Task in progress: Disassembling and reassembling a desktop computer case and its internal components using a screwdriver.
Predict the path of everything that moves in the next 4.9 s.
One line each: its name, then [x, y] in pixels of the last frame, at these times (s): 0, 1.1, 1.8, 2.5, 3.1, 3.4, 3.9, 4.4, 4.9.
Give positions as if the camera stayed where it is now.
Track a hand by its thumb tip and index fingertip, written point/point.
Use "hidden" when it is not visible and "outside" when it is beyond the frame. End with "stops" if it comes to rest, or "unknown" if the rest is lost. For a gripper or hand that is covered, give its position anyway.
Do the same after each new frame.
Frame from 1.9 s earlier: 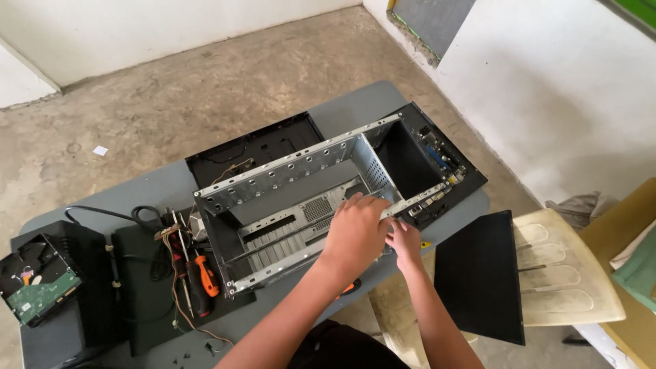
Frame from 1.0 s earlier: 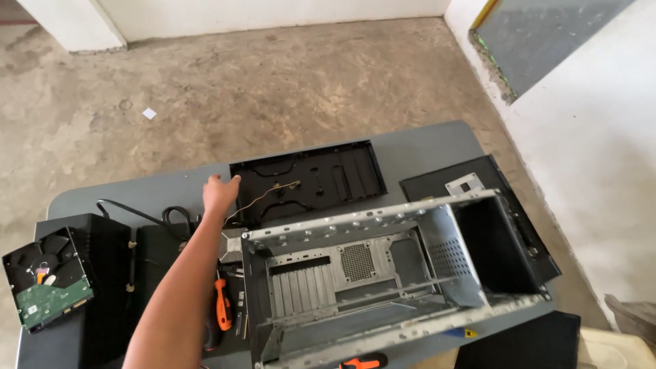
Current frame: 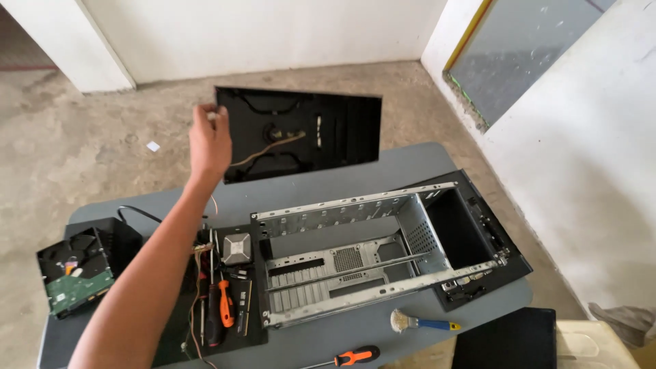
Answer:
black plastic front panel: [299, 133] [368, 243] [363, 265] stops
small green circuit board with colored wires: [202, 248] [202, 248] [202, 248] [202, 248] [196, 250] [198, 249] [122, 236] [388, 233] [392, 217]
left hand: [220, 113]/[218, 113] [240, 230]/[227, 224] [166, 308]/[180, 299] [230, 365]/outside [194, 281]/[190, 284] [193, 282]/[194, 281] [126, 305]/[132, 298] [268, 233]/[309, 213] [339, 195]/[368, 192]

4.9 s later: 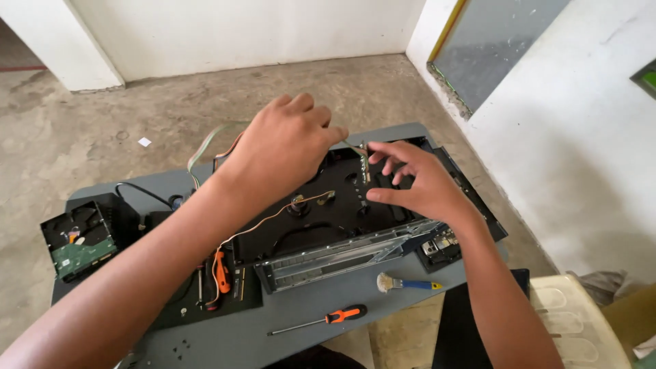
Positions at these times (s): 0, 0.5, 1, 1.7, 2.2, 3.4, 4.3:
small green circuit board with colored wires: [365, 166] [360, 185] stops
left hand: [314, 137]/[340, 136] [343, 161]/[341, 160] [327, 171]/[328, 168] [330, 169]/[331, 165] [331, 171]/[333, 165] [326, 172]/[330, 165] [331, 165]/[335, 159]
right hand: [371, 188]/[368, 144] [363, 206]/[361, 164] [358, 207]/[357, 169] stops

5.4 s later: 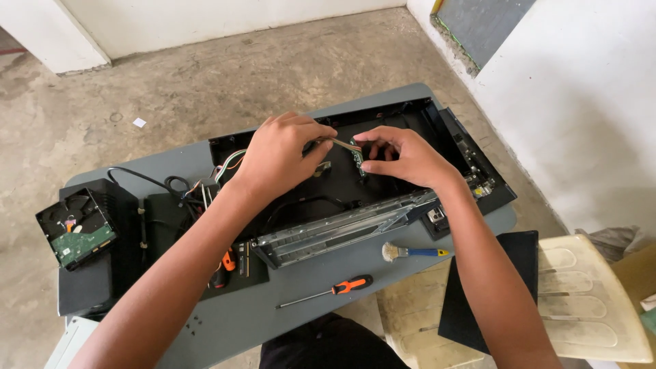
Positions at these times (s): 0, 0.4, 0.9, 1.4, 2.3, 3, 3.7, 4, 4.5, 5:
long screwdriver with orange and black handle: [342, 287] [342, 287] [342, 287] [342, 287] [342, 287] [342, 287] [346, 273] [367, 295] [581, 176] [466, 64]
small silver screw: hidden hidden hidden hidden hidden [192, 288] [190, 285] [218, 258] [277, 204] [357, 130]
left hand: [327, 141]/[331, 134] [321, 163]/[319, 156] [279, 217]/[276, 181] outside outside/[82, 368] [195, 289]/[190, 288] [189, 287]/[187, 286] [145, 290]/[150, 286] [342, 122]/[348, 122] [356, 123]/[356, 133]
right hand: [363, 170]/[358, 140] [361, 169]/[358, 137] [364, 174]/[364, 151] [414, 246]/[409, 256] [371, 295]/[369, 293] [364, 305]/[363, 309] [351, 286]/[349, 269] [369, 304]/[371, 290] [637, 175]/[604, 123] [498, 32]/[466, 22]

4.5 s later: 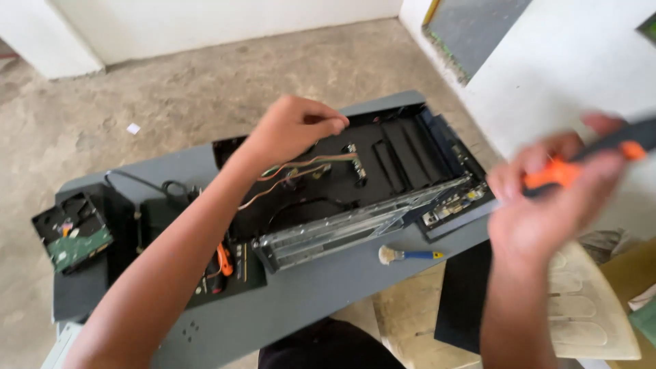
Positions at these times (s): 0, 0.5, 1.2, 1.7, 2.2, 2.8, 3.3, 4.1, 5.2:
long screwdriver with orange and black handle: [559, 172] [455, 71] [426, 83] [427, 85] [456, 51] [426, 51] [419, 57] [437, 75] [436, 82]
small silver screw: [274, 206] [352, 134] [352, 138] stops
left hand: [338, 125]/[343, 125] [351, 127]/[351, 137] [353, 133]/[352, 146] stops
right hand: [607, 170]/[580, 125] [483, 42]/[453, 32] [445, 53]/[421, 49] [447, 55]/[422, 51] [488, 31]/[439, 50] [455, 36]/[420, 30] [449, 45]/[414, 35] [470, 73]/[436, 55] [483, 83]/[422, 79]

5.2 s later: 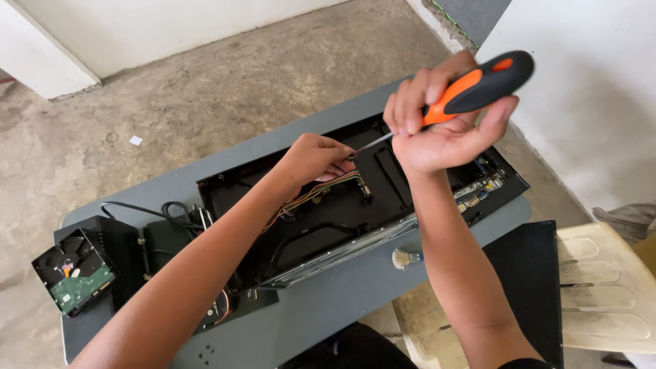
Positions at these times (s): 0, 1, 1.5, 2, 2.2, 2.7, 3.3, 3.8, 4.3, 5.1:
long screwdriver with orange and black handle: [446, 107] [410, 91] [381, 72] [392, 56] [380, 61] [380, 64] [388, 67] [380, 61] [374, 72] [381, 74]
left hand: [350, 149]/[357, 156] [347, 154]/[356, 156] [345, 151]/[355, 156] [384, 103]/[376, 96] [381, 100]/[381, 86] [380, 81]/[385, 55] [368, 50]/[394, 79] [355, 46]/[388, 91] [353, 46]/[381, 92] [370, 46]/[378, 104]
right hand: [509, 104]/[427, 98] [389, 108]/[388, 86] [353, 92]/[369, 80] [350, 47]/[389, 36] [399, 10]/outside [382, 11]/outside [354, 18]/[410, 21] [338, 9]/[409, 10] [352, 19]/outside [384, 29]/outside

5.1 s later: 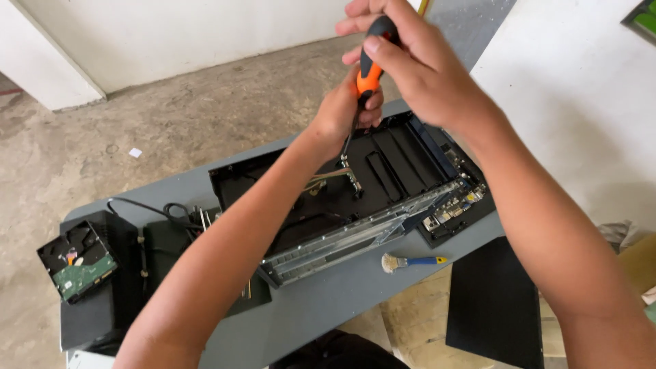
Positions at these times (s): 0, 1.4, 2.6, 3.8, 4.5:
long screwdriver with orange and black handle: [368, 78] hidden [508, 234] [469, 204] [487, 124]
small silver screw: hidden [200, 309] [267, 242] [258, 206] [370, 180]
left hand: [361, 59]/[367, 105] [196, 323]/[190, 315] [255, 250]/[268, 236] [245, 218]/[256, 192] [358, 200]/[367, 170]

